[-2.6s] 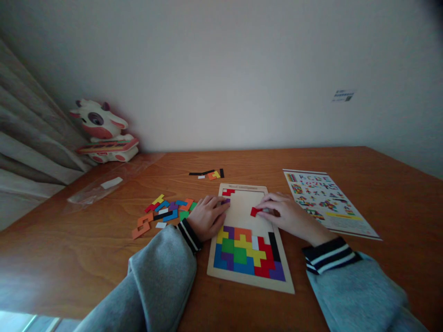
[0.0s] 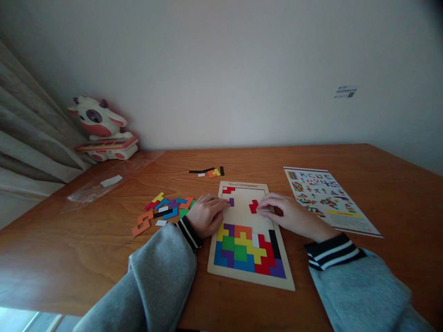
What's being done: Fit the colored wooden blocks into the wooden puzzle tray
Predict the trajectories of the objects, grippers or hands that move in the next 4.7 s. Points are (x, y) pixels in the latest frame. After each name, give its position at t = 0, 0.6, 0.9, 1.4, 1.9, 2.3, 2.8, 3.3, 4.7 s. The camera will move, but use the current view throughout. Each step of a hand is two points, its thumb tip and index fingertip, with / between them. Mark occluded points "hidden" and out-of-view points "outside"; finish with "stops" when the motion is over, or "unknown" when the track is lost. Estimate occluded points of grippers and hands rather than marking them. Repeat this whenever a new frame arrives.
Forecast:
red Z-shaped block: (253, 207) (254, 207) (254, 207) (247, 195) (247, 195) (247, 195) (247, 195) (246, 196) (251, 221)
purple L-shaped block: (230, 202) (231, 202) (237, 209) (244, 214) (251, 214) (261, 222) (264, 235) stops
left hand: (221, 214)/(232, 207) (220, 212)/(231, 205) (223, 219)/(237, 214) (224, 221)/(242, 214) (226, 217)/(238, 212) (223, 219)/(236, 216) (223, 220)/(236, 216) (220, 213)/(232, 208) (234, 220)/(248, 215)
right hand: (262, 212)/(258, 211) (262, 215)/(274, 221) (262, 207)/(260, 207) (257, 211)/(248, 207) (249, 218)/(249, 214) (260, 217)/(264, 219) (260, 226)/(265, 229) (255, 206)/(243, 195) (270, 226)/(251, 213)

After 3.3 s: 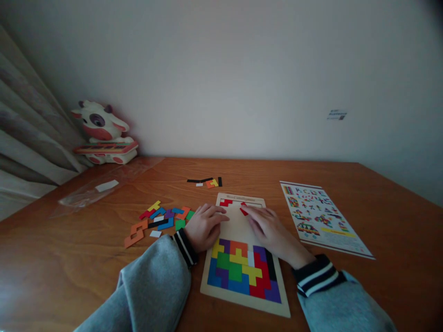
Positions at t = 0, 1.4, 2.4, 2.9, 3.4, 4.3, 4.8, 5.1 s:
red Z-shaped block: (244, 209) (248, 236) (249, 240) (251, 238) (250, 240) (250, 240) (250, 247) (251, 245)
left hand: (217, 226)/(229, 221) (231, 234)/(245, 230) (232, 251)/(249, 250) (231, 252)/(248, 252) (232, 253)/(245, 255) stops
right hand: (252, 220)/(241, 209) (267, 243)/(248, 228) (268, 242)/(250, 234) (264, 247)/(247, 238) (257, 247)/(247, 239) (254, 250)/(244, 242) (257, 250)/(245, 235) (268, 248)/(246, 231)

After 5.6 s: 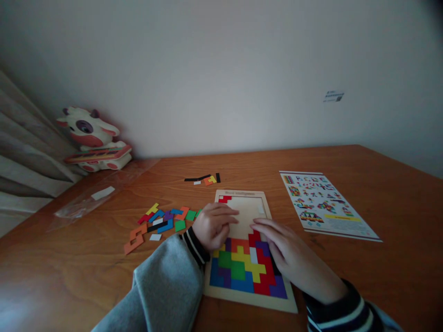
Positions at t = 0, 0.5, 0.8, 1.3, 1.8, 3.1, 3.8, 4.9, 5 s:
red Z-shaped block: (225, 199) (245, 223) (247, 233) (246, 234) stops
small white rectangular block: (260, 209) (260, 209) (260, 209) (260, 209) (260, 209) (260, 209) hidden (264, 237) (263, 237)
left hand: (227, 226)/(240, 224) (231, 235)/(245, 229) (231, 244)/(248, 242) (230, 238)/(246, 239) (230, 243)/(246, 247) (224, 228)/(236, 223) (227, 230)/(242, 216) (238, 253)/(259, 245) (238, 252)/(258, 245)
right hand: (272, 240)/(251, 228) (270, 237)/(251, 225) (267, 238)/(252, 227) (272, 233)/(258, 222) (269, 238)/(251, 230) (278, 227)/(264, 213) (265, 238)/(247, 220) (278, 249)/(262, 237) (280, 248)/(262, 237)

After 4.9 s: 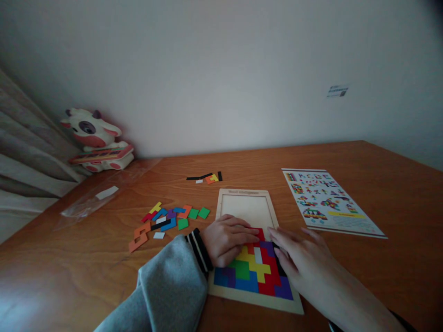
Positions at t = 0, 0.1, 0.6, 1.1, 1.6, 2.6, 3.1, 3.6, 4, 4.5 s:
green square block: (194, 214) (194, 214) (194, 214) (194, 214) (194, 214) (194, 214) (200, 212) (202, 206) (203, 199) (203, 199)
orange L-shaped block: (185, 212) (185, 212) (185, 212) (185, 212) (185, 212) (188, 213) (190, 213) (194, 205) stops
small white rectangular block: (161, 219) (161, 219) (161, 219) (161, 219) (161, 219) hidden hidden hidden (162, 209) (163, 209)
left hand: (241, 250)/(261, 242) (241, 249)/(261, 242) (240, 250)/(261, 243) (240, 251)/(260, 244) (236, 250)/(264, 242) (205, 223)/(193, 199) (202, 217)/(191, 196) (196, 206)/(192, 201) (198, 198)/(192, 199) (196, 197)/(193, 200)
right hand: (281, 246)/(265, 234) (283, 245)/(264, 234) (272, 231)/(268, 230) (271, 229)/(274, 231) (273, 229)/(273, 233) (276, 231)/(272, 223) (275, 213)/(274, 216) (268, 207)/(273, 219) (251, 196)/(266, 212) (258, 192)/(262, 207)

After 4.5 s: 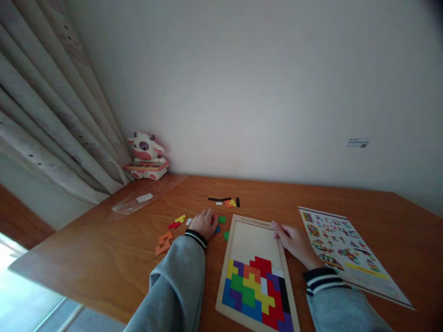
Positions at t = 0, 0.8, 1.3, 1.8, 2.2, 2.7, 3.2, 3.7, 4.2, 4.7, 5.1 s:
green square block: (226, 236) (226, 236) (226, 236) (226, 236) (226, 236) (225, 231) (226, 231) (229, 226) (224, 224) (250, 240) (248, 245)
green square block: (222, 219) (222, 219) (222, 219) (228, 222) (229, 220) (229, 222) (229, 224) (229, 223) (228, 222) (255, 237) (271, 239)
left hand: (216, 217)/(213, 219) (216, 216)/(214, 225) (221, 225)/(219, 217) (226, 222)/(226, 217) (228, 234)/(234, 227) (230, 238)/(230, 227) (229, 236)/(229, 228) (231, 228)/(231, 223) (230, 226)/(229, 220) (253, 246)/(256, 236) (251, 246)/(251, 243)
right hand: (274, 224)/(277, 240) (277, 224)/(277, 238) (276, 226)/(277, 239) (275, 227)/(277, 240) (272, 234)/(274, 233) (273, 233)/(274, 234) (273, 232)/(274, 233) (273, 231)/(274, 233) (273, 230)/(273, 232) (254, 242)/(249, 236) (272, 239)/(271, 241)

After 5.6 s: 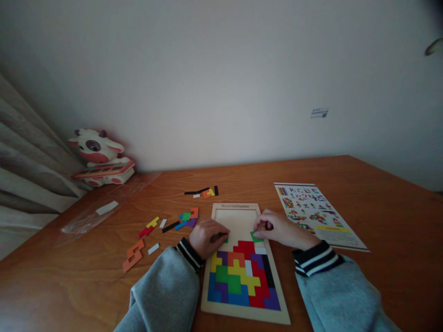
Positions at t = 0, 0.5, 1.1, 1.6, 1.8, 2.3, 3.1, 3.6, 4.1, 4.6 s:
green square block: (226, 240) (228, 249) stops
green square block: (186, 216) (186, 216) (186, 216) (187, 217) (191, 219) (201, 226) (221, 238) (218, 247) stops
left hand: (227, 236)/(229, 234) (230, 244)/(233, 243) (230, 246)/(235, 245) (191, 214)/(190, 210) (189, 220)/(191, 213) (210, 233)/(219, 227) (214, 249)/(224, 245) (220, 253)/(231, 245) (219, 247)/(230, 242) (194, 233)/(197, 216)
right hand: (255, 235)/(256, 231) (252, 233)/(258, 233) (247, 223)/(256, 230) (248, 222)/(257, 229) (248, 221)/(256, 229) (247, 221)/(256, 230) (248, 222)/(256, 229) (247, 222)/(256, 230) stops

